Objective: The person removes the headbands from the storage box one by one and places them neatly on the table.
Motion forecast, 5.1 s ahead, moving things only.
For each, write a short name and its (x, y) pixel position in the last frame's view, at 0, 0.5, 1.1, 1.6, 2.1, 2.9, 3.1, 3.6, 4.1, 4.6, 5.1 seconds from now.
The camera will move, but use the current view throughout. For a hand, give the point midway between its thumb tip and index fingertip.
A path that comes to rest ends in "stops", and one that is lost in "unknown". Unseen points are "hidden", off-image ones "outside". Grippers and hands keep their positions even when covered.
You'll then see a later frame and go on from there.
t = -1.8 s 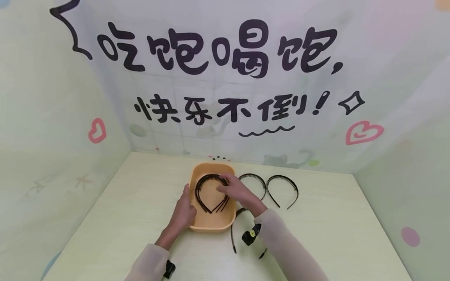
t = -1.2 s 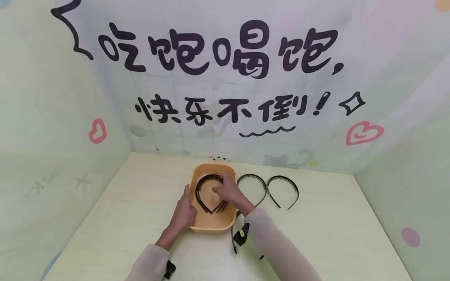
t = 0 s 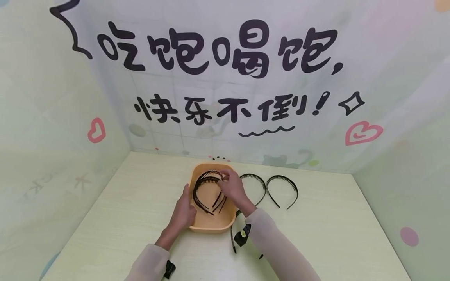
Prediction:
thin black wavy headband: (211, 188) (210, 191) (211, 188) (217, 180) (217, 175) (215, 167) (215, 165) (223, 169) (240, 170) (252, 172) (260, 175)
right hand: (213, 176) (213, 180) (217, 180) (223, 175) (226, 175) (225, 171) (224, 170) (233, 169) (250, 167) (262, 168) (270, 170)

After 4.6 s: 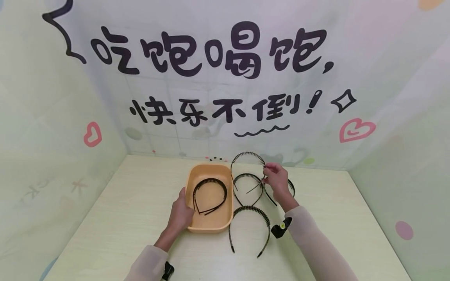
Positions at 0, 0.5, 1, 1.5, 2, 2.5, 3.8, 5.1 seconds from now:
thin black wavy headband: (248, 171) (257, 174) (264, 177) (270, 179) (279, 182) (286, 185) (300, 190) (312, 191)
right hand: (258, 168) (266, 169) (273, 170) (280, 173) (289, 176) (294, 178) (308, 185) (318, 189)

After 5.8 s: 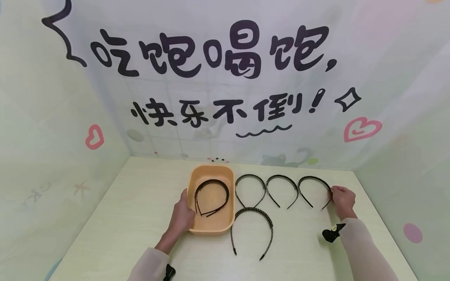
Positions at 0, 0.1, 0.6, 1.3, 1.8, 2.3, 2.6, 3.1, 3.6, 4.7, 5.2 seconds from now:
right hand: (324, 189) (324, 189) (324, 189) (320, 184) (295, 175) (272, 176) (255, 181) (237, 187) (219, 194) unknown

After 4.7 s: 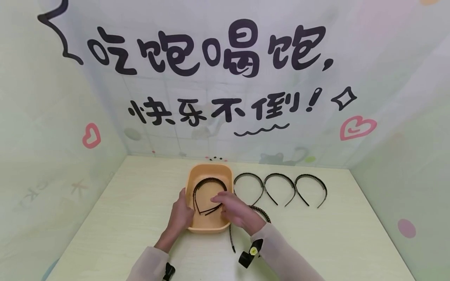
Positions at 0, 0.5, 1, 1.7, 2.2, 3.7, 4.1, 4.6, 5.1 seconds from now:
black toothed headband: (210, 195) (207, 192) (206, 189) (204, 192) (202, 194) (209, 194) (213, 193) (222, 193) (232, 194)

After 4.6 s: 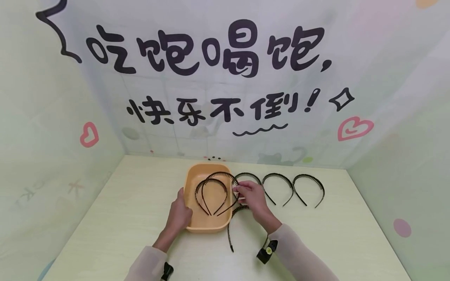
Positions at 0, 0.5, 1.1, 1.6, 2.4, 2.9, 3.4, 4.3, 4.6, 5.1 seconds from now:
black toothed headband: (220, 193) (230, 194) (244, 197) (254, 201) (266, 207) (274, 213) (280, 219) (289, 225) stops
right hand: (231, 185) (240, 187) (253, 189) (263, 192) (275, 199) (281, 204) (288, 209) (296, 215) stops

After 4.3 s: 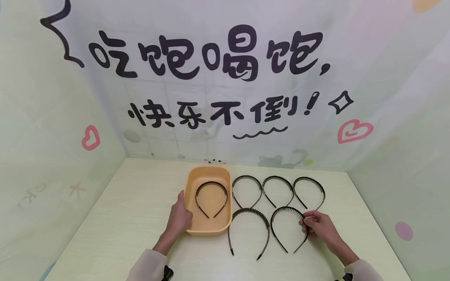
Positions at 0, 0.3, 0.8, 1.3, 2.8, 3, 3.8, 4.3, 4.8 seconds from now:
right hand: (297, 218) (297, 219) (297, 219) (296, 220) (297, 217) (295, 212) (260, 197) (236, 194) (214, 196)

